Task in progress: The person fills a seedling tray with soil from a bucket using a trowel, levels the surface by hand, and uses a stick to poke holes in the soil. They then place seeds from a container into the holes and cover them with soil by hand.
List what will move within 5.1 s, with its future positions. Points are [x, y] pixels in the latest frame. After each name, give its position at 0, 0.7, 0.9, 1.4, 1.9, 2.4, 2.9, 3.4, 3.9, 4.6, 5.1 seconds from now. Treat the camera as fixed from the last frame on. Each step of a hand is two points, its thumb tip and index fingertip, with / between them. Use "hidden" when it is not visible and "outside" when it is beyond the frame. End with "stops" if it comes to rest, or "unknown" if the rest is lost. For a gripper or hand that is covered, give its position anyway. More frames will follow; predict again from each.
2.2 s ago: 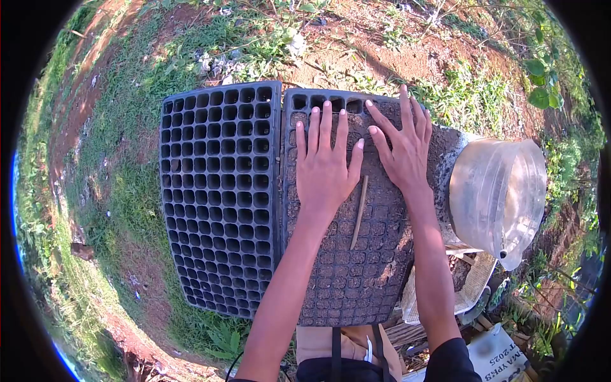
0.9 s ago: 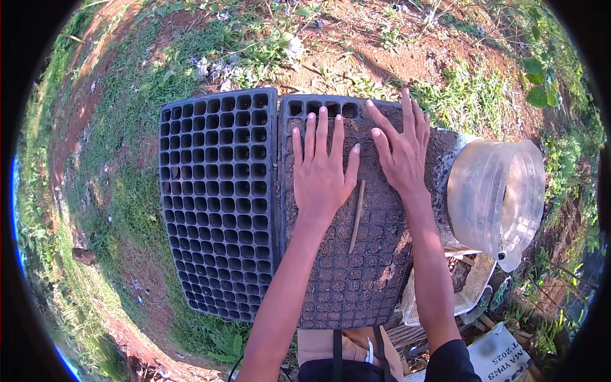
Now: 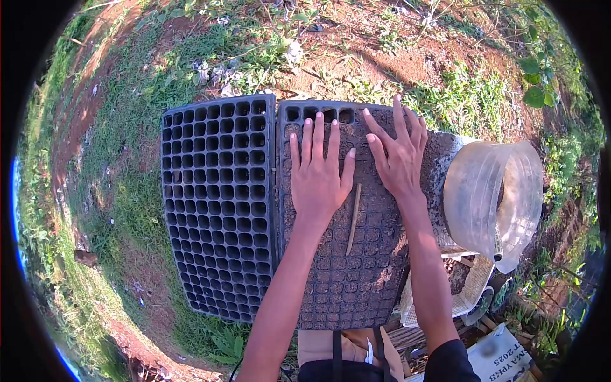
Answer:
metal hand trowel: [497, 243] [497, 243] [497, 243] [497, 243] [485, 210] [540, 255] [538, 264] [511, 221] [504, 235] [492, 229] [508, 228]
right hand: [367, 137]/[365, 115] [368, 136]/[368, 109] [392, 191]/[395, 169] [470, 306]/[478, 298] [471, 219]/[484, 200] [526, 267]/[539, 260] [530, 268]/[541, 263] [517, 213]/[516, 214] [509, 228]/[516, 218] [495, 238]/[499, 222] [506, 238]/[515, 223]

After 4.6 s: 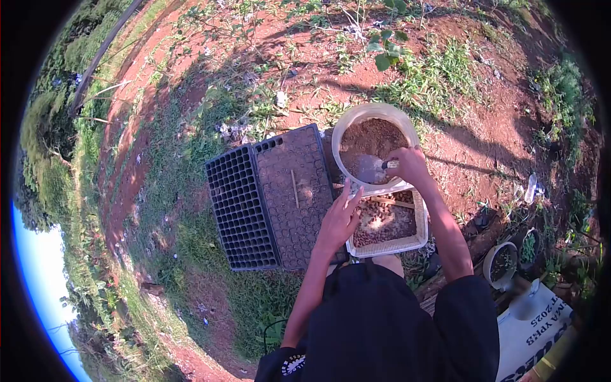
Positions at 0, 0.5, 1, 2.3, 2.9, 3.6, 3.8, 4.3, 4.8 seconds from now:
metal hand trowel: [375, 167] [375, 160] [380, 173] [383, 146] [373, 147] [383, 151] [383, 152] [376, 158] [293, 171]
left hand: [356, 214]/[361, 187] [300, 228]/[293, 211] [280, 243]/[273, 229] [305, 252]/[297, 241] [303, 254]/[295, 244] [294, 250]/[288, 239] [290, 247]/[284, 235] [269, 237]/[266, 227] [244, 200]/[245, 190]
right hand: [388, 173]/[386, 161] [385, 168]/[389, 156] [389, 177]/[392, 168] [395, 149]/[395, 140] [380, 151]/[386, 142] [392, 160]/[402, 151] [393, 164]/[403, 156] [394, 171]/[404, 163] [313, 183]/[321, 172]

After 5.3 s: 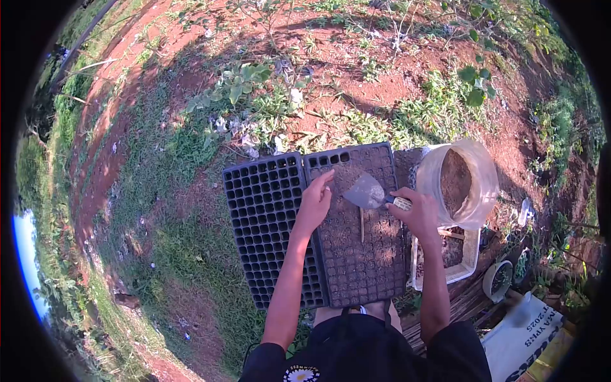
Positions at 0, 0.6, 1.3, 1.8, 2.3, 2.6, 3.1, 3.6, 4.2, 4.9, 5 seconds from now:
metal hand trowel: [374, 196] [365, 181] [363, 175] [362, 173] [362, 175] [360, 174] [359, 178] [369, 195] [376, 174] [359, 169] [365, 165]
left hand: [329, 186]/[332, 169] [328, 180]/[332, 167] [328, 175]/[332, 162] [329, 173]/[332, 161] [328, 174]/[332, 163] [327, 173]/[331, 162] [329, 174]/[333, 160] [334, 210]/[326, 195] [339, 210]/[327, 193] stops
right hand: [389, 208]/[395, 195] [384, 191]/[388, 182] [382, 185]/[386, 176] [381, 183]/[386, 175] [381, 183]/[386, 177] [378, 182]/[385, 175] [378, 186]/[386, 180] [386, 211]/[394, 208] [375, 196]/[386, 191] [364, 193]/[374, 181] [368, 188]/[379, 176]

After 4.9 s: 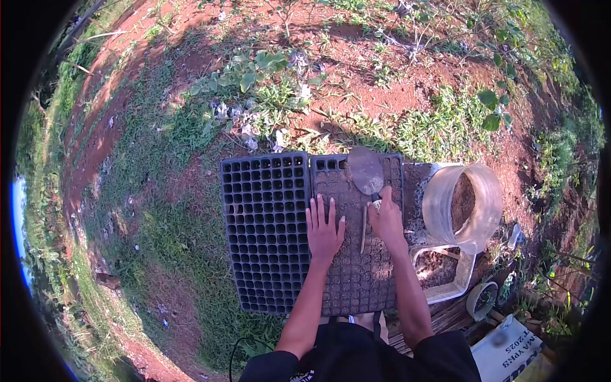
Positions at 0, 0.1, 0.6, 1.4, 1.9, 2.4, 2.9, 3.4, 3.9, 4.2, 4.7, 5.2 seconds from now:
metal hand trowel: [368, 179] [375, 175] [370, 170] [375, 189] [371, 172] [360, 208] [356, 188] [362, 198] [363, 181] [384, 179] [352, 182] [474, 211]
right hand: [371, 204]/[382, 193] [375, 199]/[388, 188] [375, 196]/[385, 180] [373, 215]/[386, 207] [380, 197]/[390, 188] [379, 214]/[384, 205] [373, 195]/[382, 185] [380, 203]/[386, 193] [383, 192]/[391, 184] [385, 202]/[396, 197] [355, 205]/[365, 193] [456, 237]/[470, 225]

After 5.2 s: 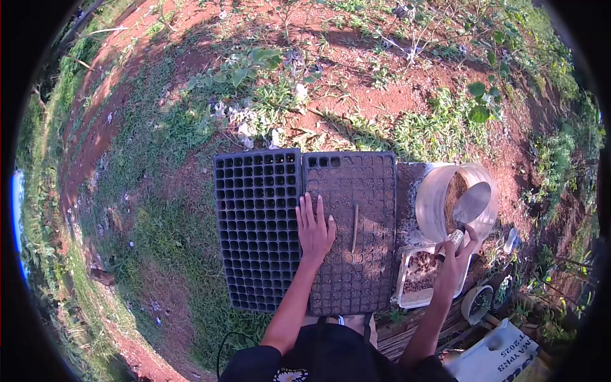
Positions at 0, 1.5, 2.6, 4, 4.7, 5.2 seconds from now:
metal hand trowel: [468, 210] [450, 206] stops
thin wooden stick: [355, 228] [375, 155] [371, 156] [362, 154] stops
left hand: [329, 217]/[318, 196] [344, 178]/[338, 156] stops
right hand: [449, 236]/[464, 224] [372, 156]/[368, 150] [370, 154]/[369, 149] [360, 150]/[358, 153] [358, 154]/[356, 155] [356, 156]/[355, 157]

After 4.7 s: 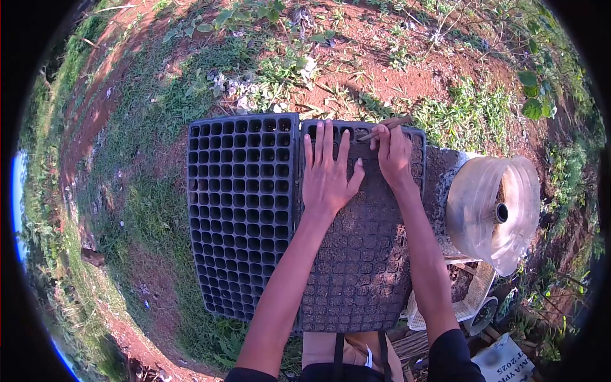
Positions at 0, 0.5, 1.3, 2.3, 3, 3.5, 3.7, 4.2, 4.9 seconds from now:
thin wooden stick: [384, 130] [384, 129] [384, 132] [384, 130] [371, 217] stops
right hand: [379, 126]/[376, 128] [377, 129]/[375, 130] [379, 128]/[377, 130] [377, 128]/[375, 130] [392, 242]/[384, 224] [432, 287]/[438, 279] [420, 299]/[428, 287] [414, 306]/[415, 302] [442, 276]/[447, 273]

